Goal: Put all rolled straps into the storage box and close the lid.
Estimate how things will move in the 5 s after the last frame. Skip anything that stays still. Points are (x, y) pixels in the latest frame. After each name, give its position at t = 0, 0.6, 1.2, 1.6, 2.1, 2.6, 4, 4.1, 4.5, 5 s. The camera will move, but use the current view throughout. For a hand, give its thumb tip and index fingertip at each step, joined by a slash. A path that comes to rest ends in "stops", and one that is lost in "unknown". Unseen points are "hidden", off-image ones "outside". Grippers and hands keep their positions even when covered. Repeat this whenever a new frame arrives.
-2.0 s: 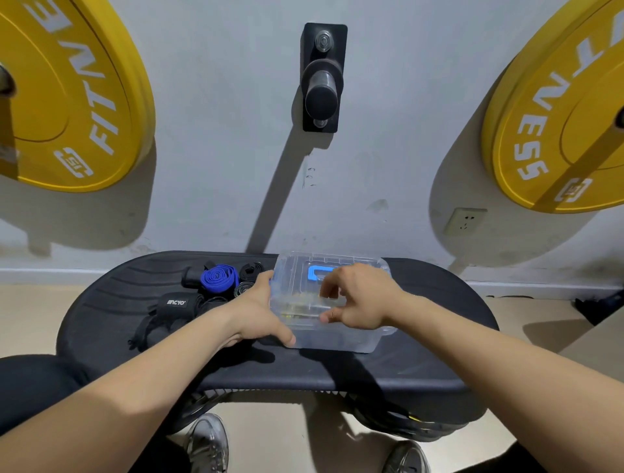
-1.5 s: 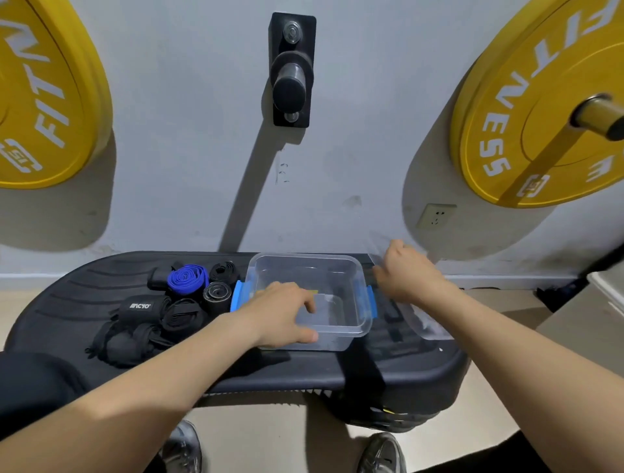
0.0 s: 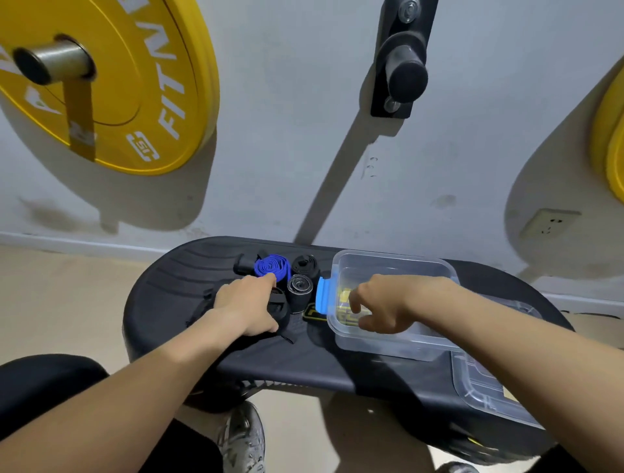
clear plastic storage box: (395, 303) (398, 321) (394, 301) (393, 299) (393, 307) (392, 303) (399, 303) stops
black rolled strap with tab: (276, 308) (345, 268) (357, 313) stops
blue rolled strap: (272, 269) (272, 269) (272, 269) (272, 269) (277, 268) (282, 266) (363, 284) (364, 287) (364, 284) (355, 284)
left hand: (278, 328)/(272, 285) (331, 293)/(335, 244) (351, 342)/(340, 295) (350, 336)/(333, 292) (262, 282)/(269, 257) (271, 290)/(275, 254) (365, 334)/(337, 280) (366, 333)/(338, 278) (363, 337)/(339, 290) (366, 334)/(339, 285)
right hand: (363, 317)/(367, 314) (343, 295)/(341, 252) (351, 315)/(350, 312) (352, 313)/(350, 321) (347, 267)/(360, 275) (365, 271)/(368, 275) (365, 277)/(387, 282) (363, 272)/(387, 283) (367, 288)/(372, 294) (368, 286)/(373, 303)

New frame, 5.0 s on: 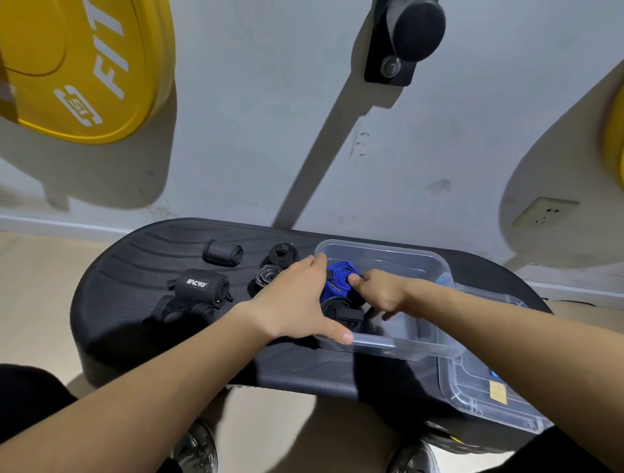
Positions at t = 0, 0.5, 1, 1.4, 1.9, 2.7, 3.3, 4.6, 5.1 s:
clear plastic storage box: (386, 300) (380, 318) (380, 318) (380, 318) (386, 306) (386, 306) (382, 310) (377, 301) (380, 301)
bulky black rolled strap: (183, 314) (183, 314) (186, 325) (249, 275) (390, 295) (387, 320) stops
black rolled strap with white logo: (202, 287) (202, 287) (202, 287) (202, 287) (202, 287) (202, 287) (198, 290) (421, 273) (382, 288)
left hand: (351, 340)/(322, 280) (300, 295)/(300, 278) (215, 323)/(199, 272) (267, 262)/(231, 235) (342, 339)/(330, 301) (351, 346)/(335, 307) (198, 313)/(223, 278) (413, 343)/(396, 298) (389, 350)/(384, 327)
right hand: (354, 281)/(358, 298) (317, 257)/(328, 257) (291, 283)/(306, 279) (287, 293)/(276, 249) (387, 302)/(395, 300) (383, 317)/(405, 327) (328, 255)/(333, 258) (417, 285)/(438, 274) (393, 287)/(392, 294)

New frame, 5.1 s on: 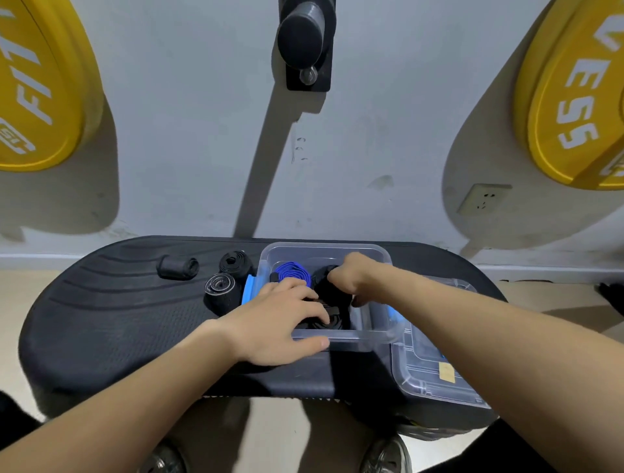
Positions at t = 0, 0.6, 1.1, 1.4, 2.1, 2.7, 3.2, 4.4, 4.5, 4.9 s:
clear plastic storage box: (328, 297) (316, 288) (319, 293) (323, 294) (321, 294) (312, 326) (317, 301) (316, 299) (313, 298) (310, 301)
black rolled strap with white logo: (332, 285) (314, 275) (313, 282) (311, 281) (316, 285) stops
gray-edged black rolled strap: (221, 293) (221, 293) (221, 293) (222, 283) (225, 256) (328, 244) (359, 298) (359, 323) stops
small black rolled strap: (177, 267) (177, 267) (177, 267) (177, 267) (177, 267) (177, 267) (177, 267) (189, 267) stops
left hand: (328, 342)/(328, 321) (318, 326)/(325, 308) (308, 333)/(311, 334) (238, 254)/(240, 265) (236, 263)/(210, 250) (329, 260)/(325, 206) (312, 342)/(338, 299) (185, 265)/(191, 263) (168, 283)/(188, 260) (156, 293)/(183, 283)
right hand: (340, 282)/(341, 289) (328, 275)/(329, 279) (298, 283)/(339, 300) (300, 273)/(336, 281) (371, 271)/(370, 256) (310, 266)/(301, 247) (361, 305)/(379, 291) (283, 259)/(284, 253) (273, 250)/(275, 246) (258, 247)/(262, 249)

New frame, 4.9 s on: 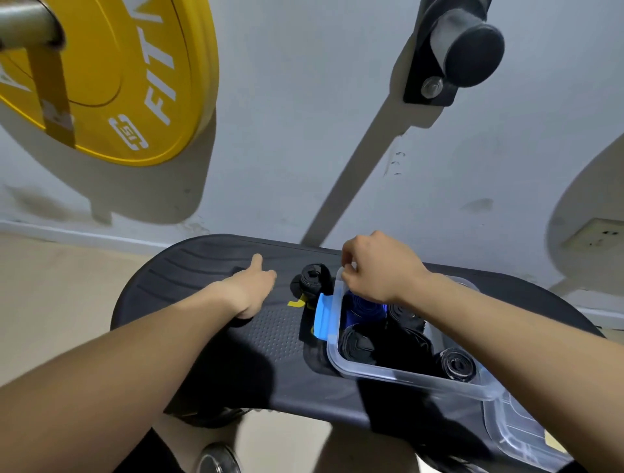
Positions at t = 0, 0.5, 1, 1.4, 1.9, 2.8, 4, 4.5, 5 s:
small black rolled strap: (268, 274) (266, 275) (389, 263) (440, 328) (429, 339) (434, 339) stops
loosely rolled black strap: (314, 281) (314, 281) (314, 281) (314, 281) (314, 281) (324, 251) (449, 298) (438, 309) (439, 320)
left hand: (238, 298)/(261, 289) (266, 286)/(255, 264) (394, 290)/(373, 267) (396, 386)/(408, 345) (406, 365)/(412, 344) (323, 258)/(316, 234) (456, 383)/(433, 340) (453, 384)/(434, 346) (435, 388)/(417, 327)
right hand: (352, 267)/(354, 269) (357, 275)/(355, 279) (371, 262)/(383, 266) (444, 340)/(454, 336) (436, 335)/(433, 339) (435, 276)/(420, 278) (443, 315)/(441, 279) (445, 315)/(433, 292) (457, 312)/(466, 312)

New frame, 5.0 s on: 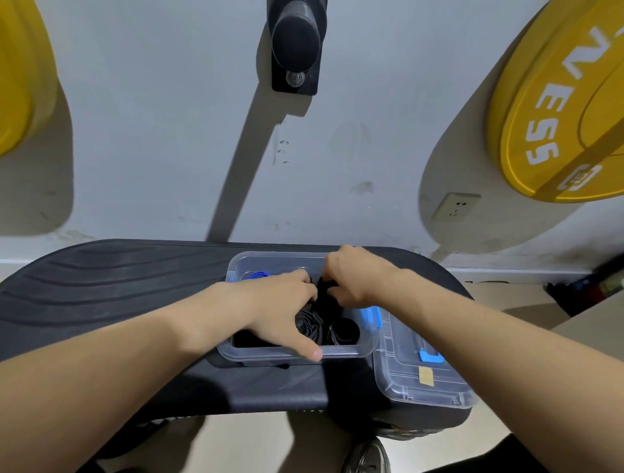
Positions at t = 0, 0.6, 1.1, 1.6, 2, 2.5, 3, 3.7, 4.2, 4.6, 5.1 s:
clear plastic storage box: (299, 309) (297, 309) (299, 317) (299, 317) (299, 317) (299, 317) (299, 317) (299, 317) (297, 318) (297, 316) (284, 285)
clear lid with blue handle: (424, 351) (424, 351) (424, 351) (425, 333) (437, 298) (381, 251) (299, 291) (299, 304) (299, 303) (299, 302) (286, 270)
left hand: (318, 356)/(308, 304) (317, 355)/(299, 305) (400, 382)/(385, 380) (404, 413)/(405, 387) (449, 328)/(458, 309) (323, 209)/(282, 199) (221, 263)/(220, 272) (242, 295)/(222, 297) (237, 296)/(214, 295) (302, 334)/(236, 287) (295, 305)/(232, 239)
right hand: (343, 285)/(347, 283) (340, 261)/(335, 271) (443, 342)/(453, 340) (452, 371)/(466, 373) (482, 275)/(484, 273) (468, 200)/(470, 198) (342, 298)/(359, 290) (355, 306)/(384, 322) (362, 314)/(362, 311) (362, 309)/(373, 305) (311, 298)/(335, 263)

